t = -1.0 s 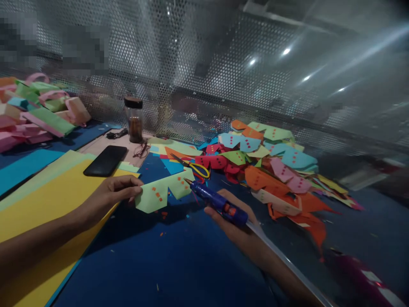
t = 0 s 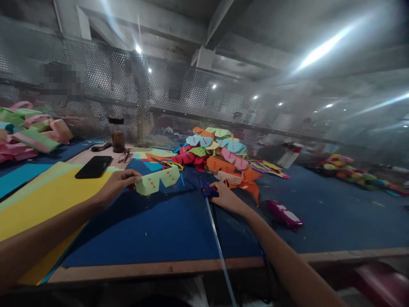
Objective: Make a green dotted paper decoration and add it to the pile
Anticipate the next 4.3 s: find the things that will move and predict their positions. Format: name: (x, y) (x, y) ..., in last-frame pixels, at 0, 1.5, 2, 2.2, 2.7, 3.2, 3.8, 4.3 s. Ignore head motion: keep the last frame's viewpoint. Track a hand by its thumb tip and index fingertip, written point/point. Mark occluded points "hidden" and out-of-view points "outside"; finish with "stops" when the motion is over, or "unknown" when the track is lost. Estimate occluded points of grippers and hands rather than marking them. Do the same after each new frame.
green paper glasses with orange dots: (158, 179) (167, 184) (165, 187) (165, 187) (166, 187) (167, 189) stops
left hand: (143, 179)/(142, 181) (153, 177)/(151, 181) (151, 180)/(149, 183) (151, 180)/(149, 182) (150, 180)/(148, 183) (150, 181)/(149, 184) (151, 184)/(149, 189) (151, 186)/(149, 191)
right hand: (208, 198)/(208, 191) (188, 174)/(185, 176) (186, 179)/(183, 181) (187, 178)/(183, 180) (191, 181)/(183, 179) (191, 187)/(181, 181) (187, 187)/(180, 181) (187, 184)/(180, 180)

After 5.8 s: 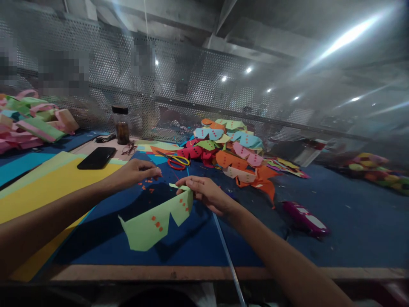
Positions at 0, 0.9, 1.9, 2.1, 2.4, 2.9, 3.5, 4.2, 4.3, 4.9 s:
left hand: (163, 172)/(161, 179) (172, 190)/(167, 193) (173, 196)/(168, 198) stops
right hand: (185, 182)/(176, 186) (174, 197)/(171, 190) (178, 202)/(176, 195) (177, 202)/(175, 196) (178, 201)/(176, 195) (176, 202)/(175, 197) (174, 199)/(174, 197) (176, 203)/(173, 198) stops

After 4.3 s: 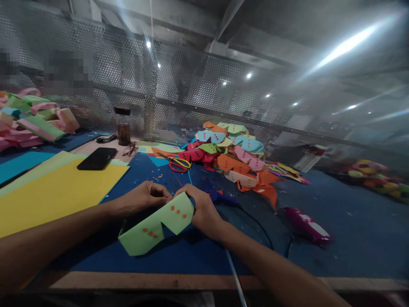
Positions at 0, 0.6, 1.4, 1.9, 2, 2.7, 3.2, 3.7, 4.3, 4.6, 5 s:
green paper glasses with orange dots: (158, 222) (159, 221) (156, 223) (154, 224) (150, 222) (147, 223) (147, 220) (148, 219) (147, 215) stops
left hand: (175, 200)/(171, 205) (173, 200)/(171, 205) (174, 202)/(169, 207) (171, 203)/(167, 206) (172, 202)/(167, 206) (171, 206)/(167, 206) stops

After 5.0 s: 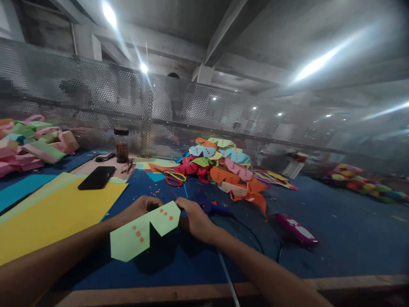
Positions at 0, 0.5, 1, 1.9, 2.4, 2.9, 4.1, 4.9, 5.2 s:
green paper glasses with orange dots: (146, 228) (146, 230) (147, 229) (147, 225) (144, 223) (144, 221) (144, 225) (152, 220) (165, 206)
left hand: (166, 220)/(163, 217) (167, 221)/(163, 220) (166, 220)/(163, 219) (166, 223)/(162, 219) (165, 223)/(162, 218) (164, 223)/(161, 218) (168, 225)/(163, 217) (164, 203)/(160, 207) (160, 192)/(159, 202)
right hand: (171, 217)/(173, 216) (173, 222)/(175, 218) (172, 222)/(177, 219) (171, 221)/(173, 219) (172, 216)/(174, 218) (172, 217)/(174, 219) (174, 216)/(175, 218) (183, 203)/(181, 206) (192, 194)/(186, 196)

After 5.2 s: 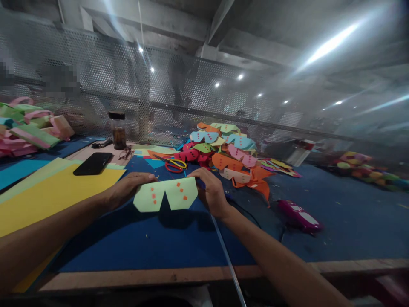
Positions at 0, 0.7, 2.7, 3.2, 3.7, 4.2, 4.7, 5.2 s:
green paper glasses with orange dots: (164, 191) (187, 200) (178, 187) (185, 196) (190, 203) (184, 227) (184, 234) (157, 249)
left hand: (159, 177)/(158, 187) (159, 189)/(162, 196) (155, 183)/(152, 188) (159, 191)/(157, 194) (162, 198)/(160, 200) (163, 200)/(162, 204) (162, 204)/(160, 208) (163, 201)/(161, 203)
right hand: (193, 179)/(187, 182) (192, 175)/(190, 171) (190, 184)/(184, 174) unknown

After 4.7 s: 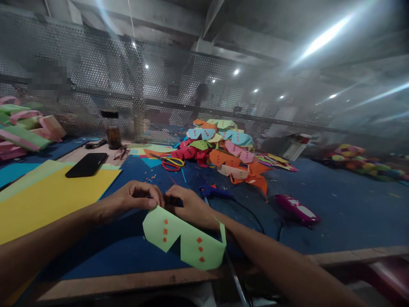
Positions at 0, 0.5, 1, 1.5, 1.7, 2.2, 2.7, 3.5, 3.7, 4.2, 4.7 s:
green paper glasses with orange dots: (182, 234) (155, 251) (155, 246) (150, 241) (149, 240) (149, 246) (126, 258) stops
left hand: (158, 204)/(157, 208) (160, 201)/(158, 203) (161, 194)/(161, 198) (158, 189)/(161, 194) (158, 189)/(161, 193) (159, 183)/(163, 196) (165, 201)/(162, 202) stops
right hand: (164, 208)/(162, 205) (167, 204)/(166, 203) (167, 200)/(167, 200) (169, 191)/(167, 191) (169, 192)/(169, 191) (169, 192)/(169, 190) (166, 195)/(167, 193) (167, 199)/(163, 196) (168, 198)/(165, 197) (168, 199)/(166, 200) (167, 201)/(166, 202)

